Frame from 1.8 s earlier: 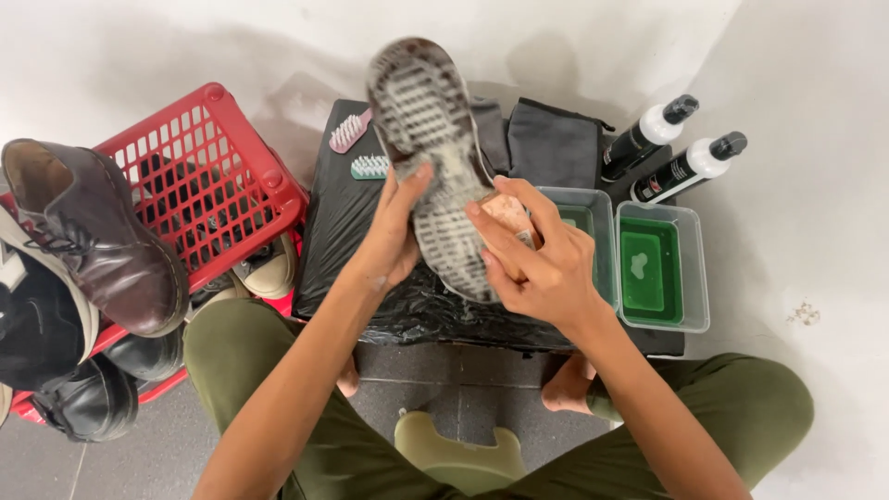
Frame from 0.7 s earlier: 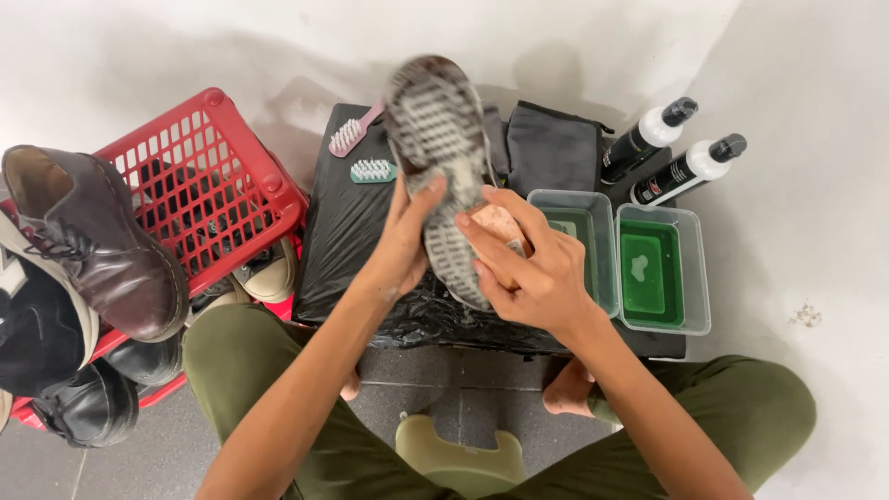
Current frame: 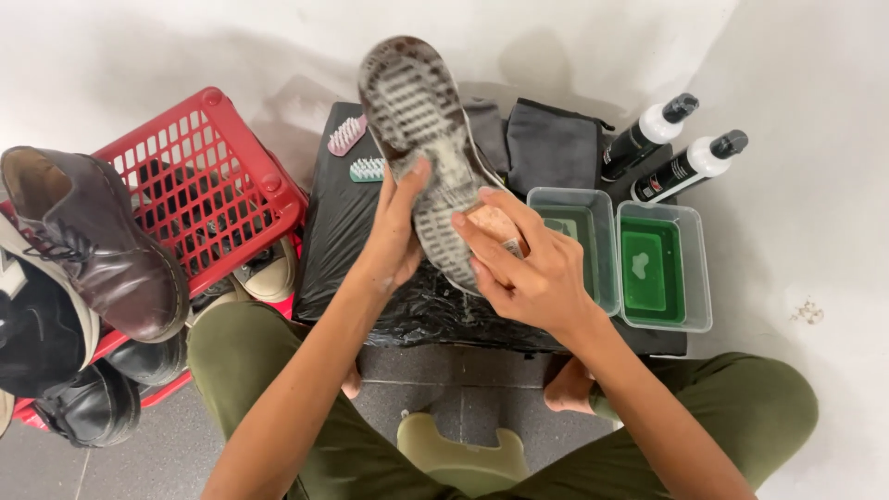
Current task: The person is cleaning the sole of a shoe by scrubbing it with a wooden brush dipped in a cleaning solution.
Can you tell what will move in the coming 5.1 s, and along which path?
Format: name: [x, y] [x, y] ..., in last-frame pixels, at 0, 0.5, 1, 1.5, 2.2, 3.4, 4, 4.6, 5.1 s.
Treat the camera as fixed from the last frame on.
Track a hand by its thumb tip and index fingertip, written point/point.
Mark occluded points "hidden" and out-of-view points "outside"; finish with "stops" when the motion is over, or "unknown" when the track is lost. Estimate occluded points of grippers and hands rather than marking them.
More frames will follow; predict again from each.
dark shoe with soapy ridged sole: [436, 164] [465, 180] [460, 166] [448, 169] [446, 164] [435, 165] [423, 150] [461, 183] [467, 175]
wooden block brush: [495, 231] [495, 229] [492, 223] [485, 221] [479, 233] [482, 229] [491, 230] [505, 226] [521, 230]
left hand: [433, 143]/[395, 138] [453, 177]/[424, 137] [457, 169]/[411, 137] [447, 171]/[415, 136] [430, 167]/[411, 133] [431, 161]/[403, 134] [417, 128]/[395, 122] [459, 179]/[424, 138] [493, 180]/[440, 140]
right hand: [482, 253]/[454, 223] [484, 252]/[452, 226] [482, 251]/[451, 215] [484, 239]/[442, 203] [484, 258]/[443, 219] [483, 253]/[444, 218] [492, 255]/[452, 221] [496, 252]/[464, 211] [508, 261]/[483, 217]

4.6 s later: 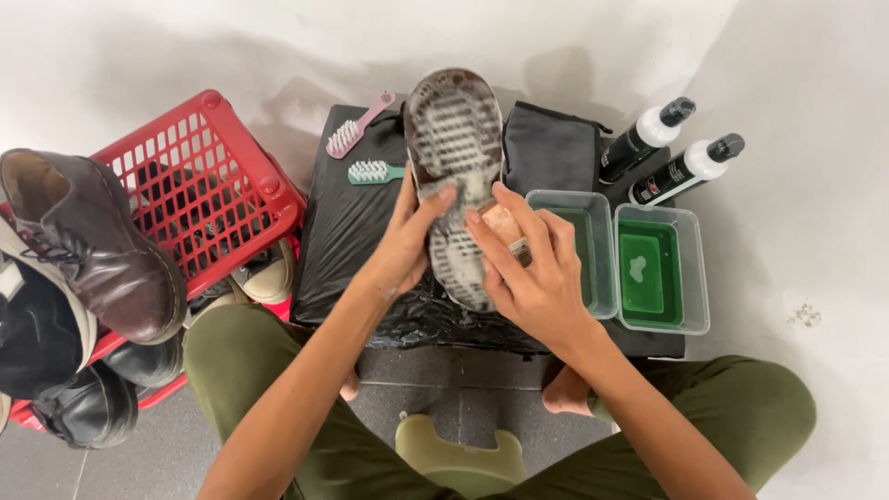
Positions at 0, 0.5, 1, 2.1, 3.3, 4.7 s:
dark shoe with soapy ridged sole: [460, 186] [465, 178] [493, 213] [495, 238] [487, 245] [420, 168]
wooden block brush: [503, 229] [519, 233] [538, 218] [542, 170] [518, 190] [483, 227]
left hand: [457, 182]/[423, 142] [491, 184]/[439, 143] [516, 206]/[457, 159] [502, 239]/[488, 167] [490, 241]/[478, 178] [419, 168]/[390, 130]
right hand: [494, 255]/[462, 214] [506, 264]/[481, 221] [517, 245]/[507, 200] [515, 204]/[512, 145] [509, 219]/[484, 192] [470, 253]/[450, 216]

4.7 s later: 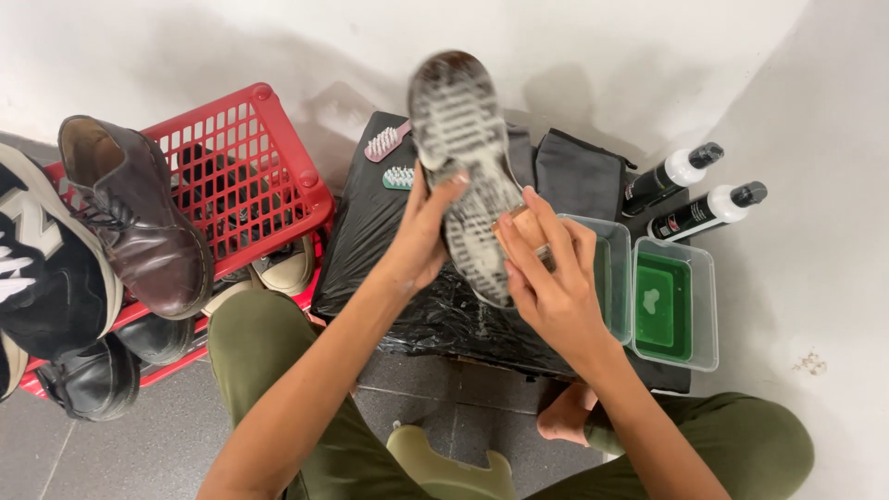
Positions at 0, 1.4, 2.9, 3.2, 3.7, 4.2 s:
dark shoe with soapy ridged sole: [469, 175] [442, 186] [457, 183] [486, 208] [486, 195] [479, 204]
wooden block brush: [529, 233] [530, 255] [548, 275] stops
left hand: [473, 174]/[442, 137] [435, 177]/[415, 148] [450, 179]/[438, 153] [466, 198]/[442, 171] [471, 203]/[441, 171] [479, 203]/[447, 170]
right hand: [513, 257]/[501, 220] [516, 279]/[499, 250] [547, 308]/[530, 272] stops

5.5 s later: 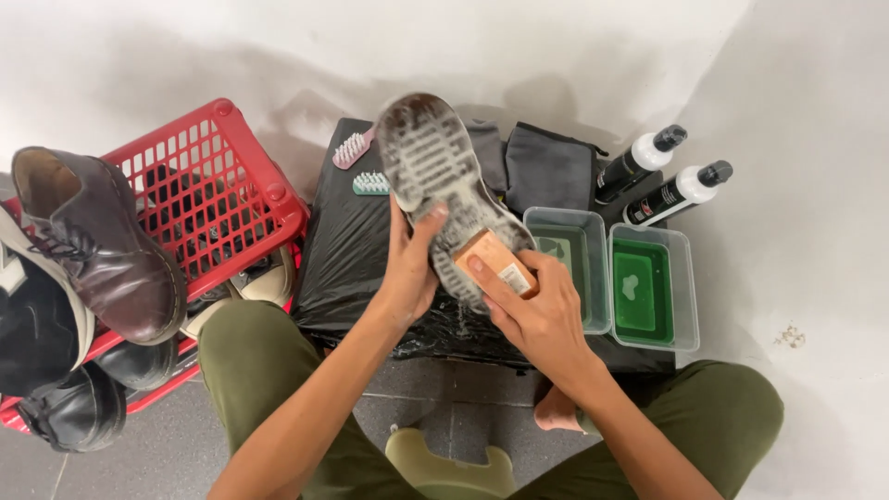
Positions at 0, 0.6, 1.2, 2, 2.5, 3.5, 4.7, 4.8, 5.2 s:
dark shoe with soapy ridged sole: [450, 197] [420, 181] [448, 202] [396, 174] [427, 188] [444, 199] [446, 195] [452, 200] [443, 199]
wooden block brush: [496, 268] [484, 273] [511, 255] [527, 240] [494, 264] [506, 256] [508, 255] [522, 246] [509, 257]
left hand: [447, 191]/[397, 167] [420, 187]/[380, 174] [446, 206]/[426, 170] [387, 171]/[373, 148] [425, 175]/[385, 169] [435, 192]/[388, 185] [447, 185]/[401, 171] [446, 185]/[407, 167] [437, 191]/[413, 172]
right hand: [494, 295]/[474, 265] [487, 302]/[463, 273] [504, 282]/[486, 250] [518, 266]/[507, 232] [491, 292]/[477, 261] [502, 289]/[484, 256] [499, 284]/[487, 254] [513, 276]/[499, 240] [505, 287]/[491, 254]

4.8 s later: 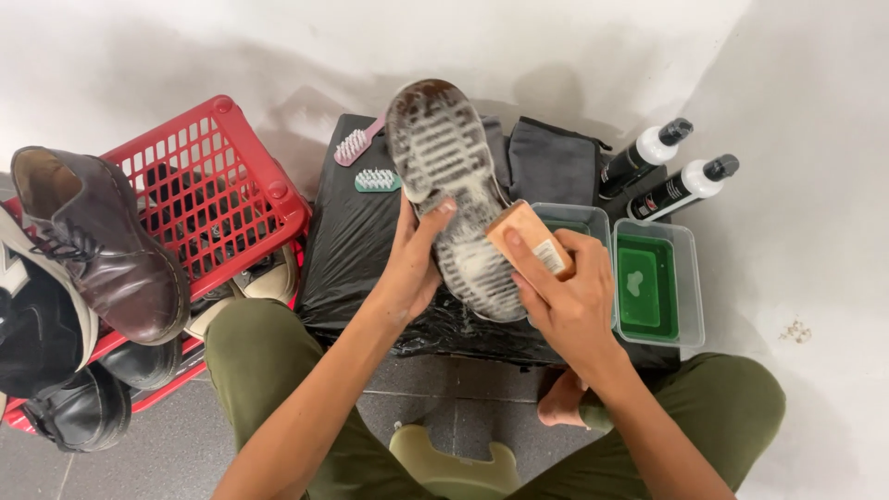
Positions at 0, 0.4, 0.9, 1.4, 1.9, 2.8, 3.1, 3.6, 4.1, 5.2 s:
dark shoe with soapy ridged sole: [458, 197] [449, 196] [448, 189] [440, 178] [440, 180] [442, 251] [452, 239] [460, 256] [458, 266] [461, 272]
wooden block brush: [529, 243] [517, 255] [514, 244] [499, 243] [498, 237] [493, 183] [494, 184] [497, 188] [492, 198] [466, 228]
left hand: [453, 182]/[411, 164] [444, 188]/[418, 169] [442, 184]/[404, 160] [457, 179]/[411, 155] [443, 175]/[395, 151] [450, 209]/[424, 206] [456, 203]/[428, 191] [461, 216]/[438, 202] [453, 228]/[430, 213] [453, 242]/[431, 218]
right hand: [521, 274]/[507, 237] [512, 284]/[498, 252] [505, 275]/[494, 243] [495, 272]/[482, 242] [496, 266]/[483, 234] [499, 205]/[483, 170] [498, 206]/[483, 179] [502, 209]/[484, 188] [505, 220]/[481, 204] [480, 248]/[463, 236]

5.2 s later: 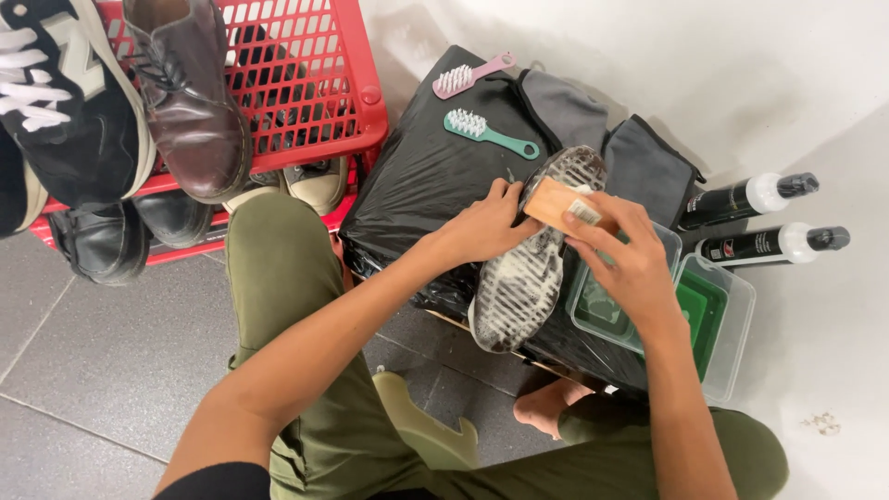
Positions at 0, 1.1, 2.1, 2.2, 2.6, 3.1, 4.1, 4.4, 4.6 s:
dark shoe with soapy ridged sole: [533, 253] [540, 249] [539, 251] [540, 251] [540, 250] [539, 248] [551, 245] stops
wooden block brush: [569, 211] [569, 237] [563, 233] [553, 223] [585, 203] [598, 189] [610, 168] [621, 173] [604, 194]
left hand: [543, 220]/[521, 189] [540, 265]/[525, 185] [537, 266]/[525, 182] [532, 270]/[524, 187] [537, 266]/[525, 186] [541, 265]/[524, 188] [550, 260]/[545, 180] [546, 260]/[533, 182] [548, 262]/[529, 186]
right hand: [572, 236]/[566, 218] [574, 261]/[574, 246] [560, 254]/[552, 234] [550, 243]/[542, 226] [581, 222]/[576, 198] [592, 209]/[588, 185] [595, 181]/[602, 159] [608, 187]/[610, 166] [588, 209]/[598, 195]

